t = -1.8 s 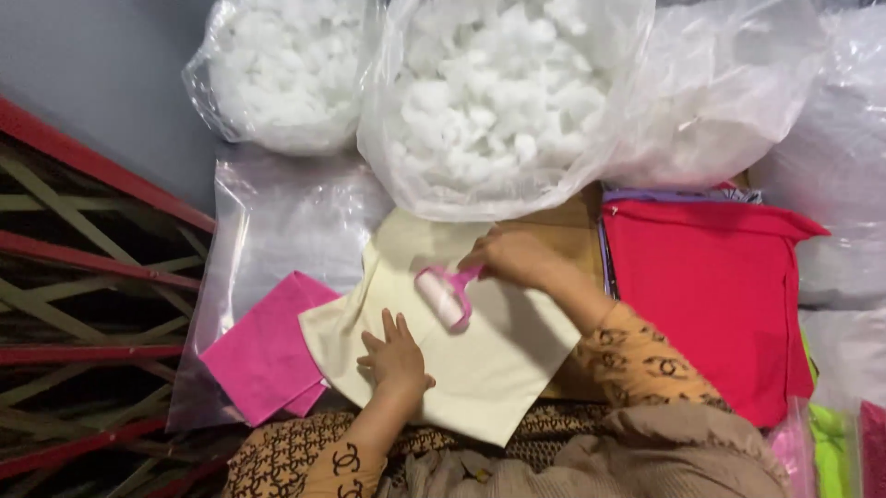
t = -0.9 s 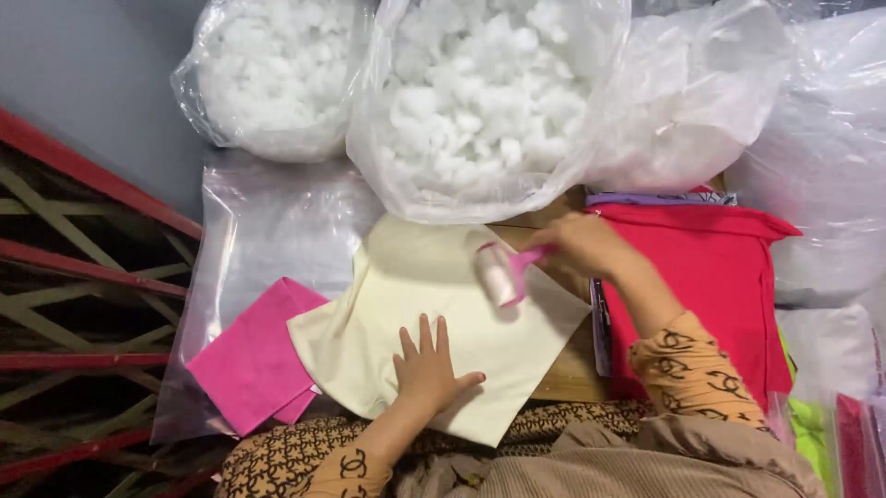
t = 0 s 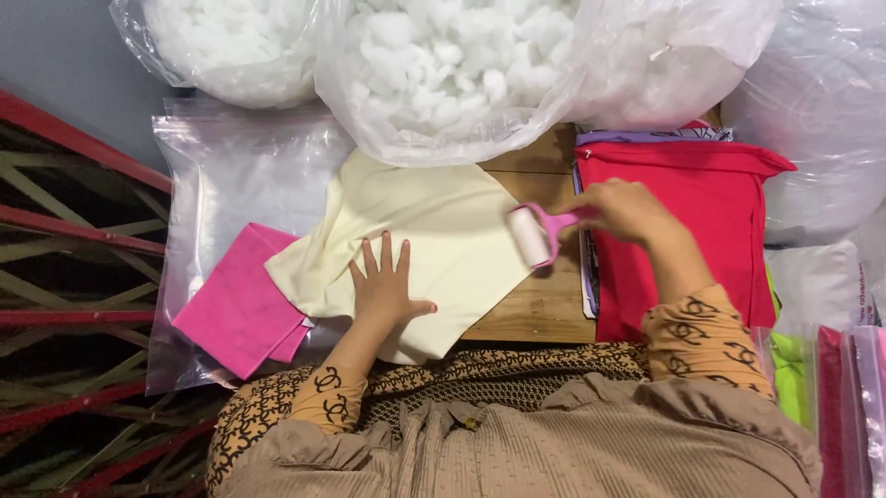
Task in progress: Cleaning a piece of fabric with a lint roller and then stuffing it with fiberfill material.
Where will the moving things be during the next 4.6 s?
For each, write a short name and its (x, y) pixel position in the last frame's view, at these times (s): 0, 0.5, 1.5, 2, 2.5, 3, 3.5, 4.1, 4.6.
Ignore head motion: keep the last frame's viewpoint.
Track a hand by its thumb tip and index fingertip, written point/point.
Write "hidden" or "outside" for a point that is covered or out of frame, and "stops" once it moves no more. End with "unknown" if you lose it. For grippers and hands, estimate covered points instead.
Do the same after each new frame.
pink lint roller: (541, 232) (502, 279) (473, 270) (460, 248) (559, 206) (504, 247) (541, 264) (617, 340) (551, 272)
cream fabric cushion cover: (415, 249) (411, 251) (419, 260) (414, 264) (432, 260) (425, 273) (445, 297) (536, 250) (473, 265)
left hand: (434, 307)/(405, 244) (437, 336)/(413, 263) (460, 356)/(442, 282) (415, 308)/(383, 260) (409, 298)/(381, 258) (392, 188)/(364, 174) (417, 262)/(415, 255) (363, 259)/(365, 252) (400, 284)/(392, 259)
right hand: (580, 226)/(566, 216) (539, 267)/(521, 259) (510, 258)/(497, 253) (498, 243)/(486, 232) (602, 213)/(593, 191) (544, 262)/(535, 246) (591, 287)/(585, 265) (715, 389)/(697, 339) (608, 296)/(601, 262)

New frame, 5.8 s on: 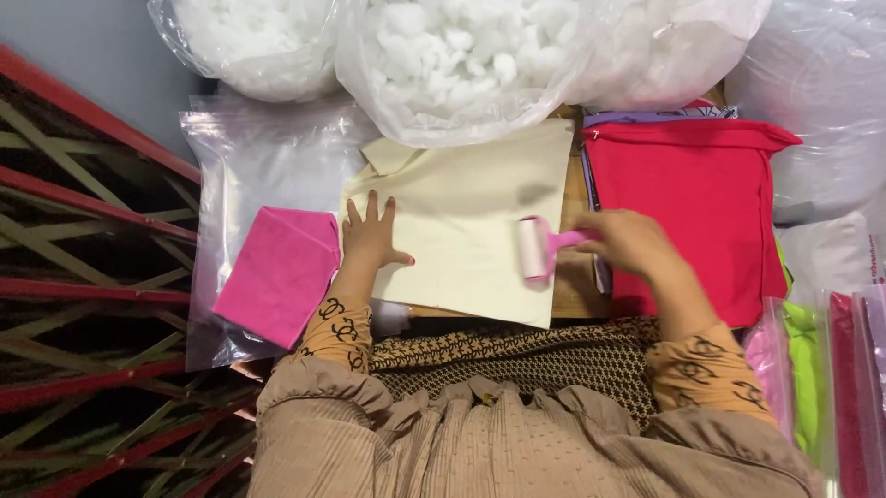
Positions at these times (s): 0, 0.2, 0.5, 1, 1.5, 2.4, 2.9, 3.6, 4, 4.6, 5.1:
pink lint roller: (545, 248) (529, 250) (508, 278) (479, 217) (480, 221) (569, 183) (559, 233) (571, 155) (561, 135) stops
cream fabric cushion cover: (464, 224) (454, 215) (457, 211) (452, 213) (455, 259) (460, 247) (451, 254) (433, 226) (423, 226) (418, 217) (419, 217)
left hand: (409, 260)/(389, 202) (415, 259)/(396, 209) (408, 271)/(397, 217) (448, 269)/(436, 212) (464, 342)/(470, 281) (401, 263)/(384, 202) (391, 266)/(374, 206) (417, 206)/(400, 159) (394, 163)/(363, 136) (426, 306)/(430, 285) (459, 276)/(441, 266)
right hand: (583, 248)/(577, 230) (569, 256)/(563, 234) (546, 279)/(539, 258) (509, 225)/(511, 209) (512, 226)/(510, 207) (607, 180)/(604, 164) (597, 230)/(590, 214) (606, 172)/(611, 153) (581, 179)/(588, 147) (505, 293)/(484, 263) (509, 269)/(502, 263)

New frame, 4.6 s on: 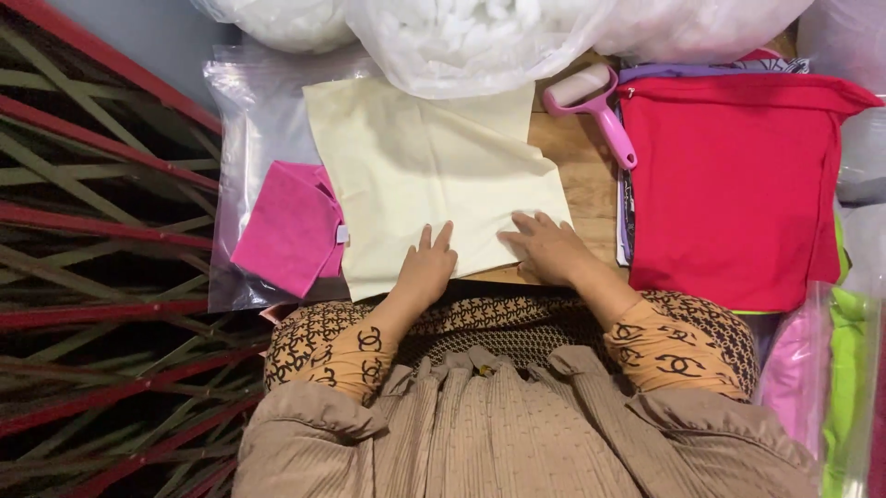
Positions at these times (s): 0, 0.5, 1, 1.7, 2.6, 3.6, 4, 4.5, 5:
pink lint roller: (591, 105) (591, 105) (602, 110) (639, 103) stops
cream fabric cushion cover: (436, 187) (437, 187) (447, 220) (462, 228) (481, 163) (466, 145) (500, 149) (526, 199) (511, 201)
left hand: (441, 278)/(446, 258) (475, 251)/(457, 239) (480, 299)/(497, 229) (477, 275)/(466, 248) (425, 154)/(432, 147) (508, 193)/(502, 194) (439, 162)/(437, 162) (397, 192)/(397, 192) (414, 204)/(411, 203)
right hand: (523, 270)/(502, 238) (529, 244)/(522, 237) (608, 176)/(623, 147) (554, 201)/(552, 187) (556, 199)/(529, 186) (527, 192)/(513, 179) (601, 158)/(597, 143) (690, 187)/(672, 184) (603, 207)/(612, 195)

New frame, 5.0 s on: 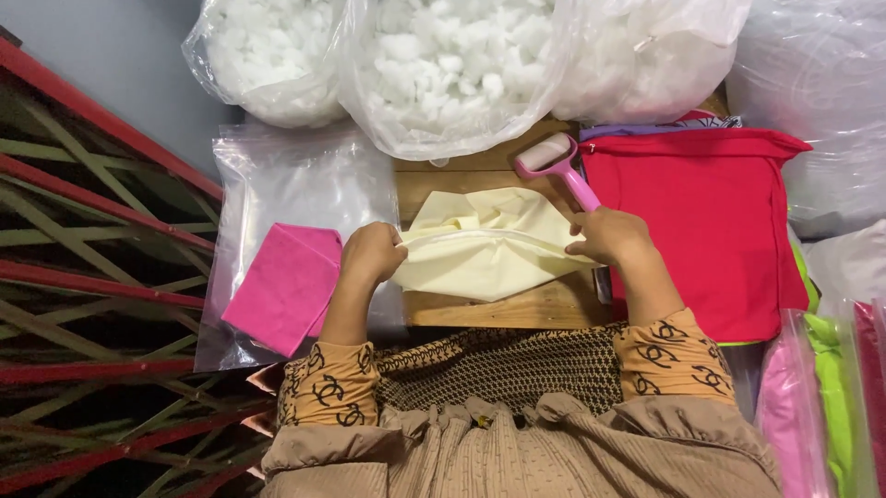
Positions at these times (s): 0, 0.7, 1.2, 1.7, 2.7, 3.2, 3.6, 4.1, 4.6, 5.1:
cream fabric cushion cover: (487, 246) (485, 204) (492, 204) (500, 219) (504, 210) (520, 212) (496, 220) (506, 221) (495, 231) (493, 217)
left hand: (400, 253)/(397, 253) (342, 221)/(351, 221) (362, 188)/(362, 189) (387, 258)/(387, 264) (376, 203)/(382, 189) (407, 211)/(417, 216) (391, 197)/(414, 193) (361, 185)/(337, 179) (393, 206)/(394, 205) (392, 215)/(383, 177)
right hand: (570, 248)/(578, 237) (617, 211)/(612, 194) (636, 174)/(614, 147) (616, 255)/(607, 244) (621, 203)/(607, 185) (634, 176)/(623, 173) (599, 216)/(598, 210) (668, 189)/(624, 186) (576, 233)/(581, 207) (619, 182)/(610, 171)

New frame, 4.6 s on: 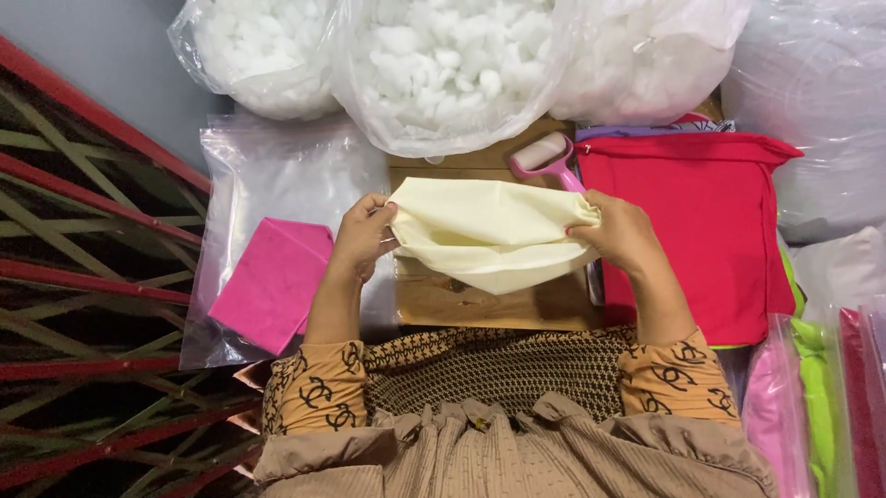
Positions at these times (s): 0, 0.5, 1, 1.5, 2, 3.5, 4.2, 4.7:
cream fabric cushion cover: (493, 232) (492, 218) (467, 220) (489, 218) (501, 206) (479, 205) (504, 225) (503, 231)
left hand: (391, 204)/(392, 203) (392, 214)/(383, 175) (376, 237)/(373, 199) (393, 223)/(393, 192) (381, 231)/(383, 185) (383, 235)/(380, 202) (363, 197)/(386, 173) (416, 216)/(425, 218)
right hand: (573, 236)/(579, 210) (617, 187)/(608, 175) (571, 210)/(569, 203) (591, 199)/(567, 191) (632, 211)/(625, 146) (578, 238)/(566, 192) (651, 212)/(636, 211) (607, 248)/(611, 238)

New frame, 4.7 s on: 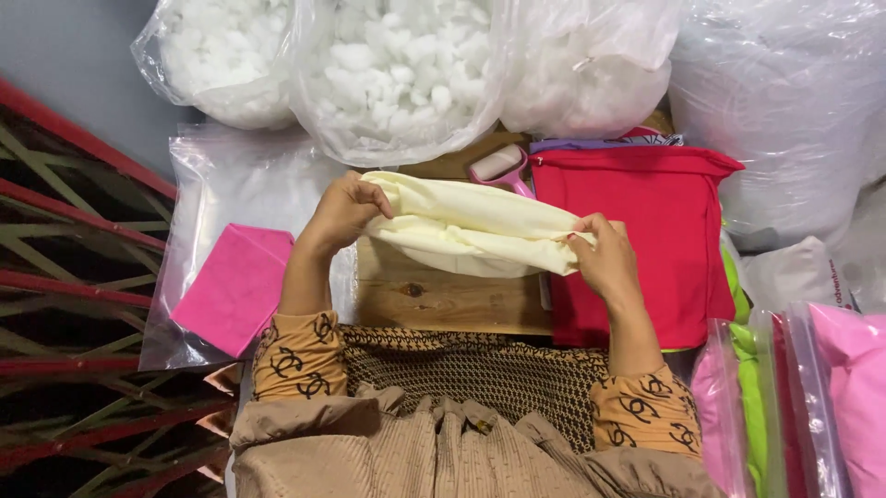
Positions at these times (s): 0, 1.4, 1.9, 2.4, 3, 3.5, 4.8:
cream fabric cushion cover: (471, 225) (451, 227) (453, 221) (444, 244) (446, 241) (444, 227) (434, 222)
left hand: (385, 211)/(394, 212) (317, 214)/(310, 201) (350, 232)/(355, 222) (366, 282)/(372, 246) (365, 241)/(368, 240) (357, 217)/(351, 215) (336, 227)/(330, 221)
right hand: (571, 242)/(575, 233) (569, 191)/(560, 181) (554, 217)/(547, 204) (518, 249)/(503, 201) (516, 242)/(506, 204) (539, 206)/(525, 201) (541, 201)/(545, 187)

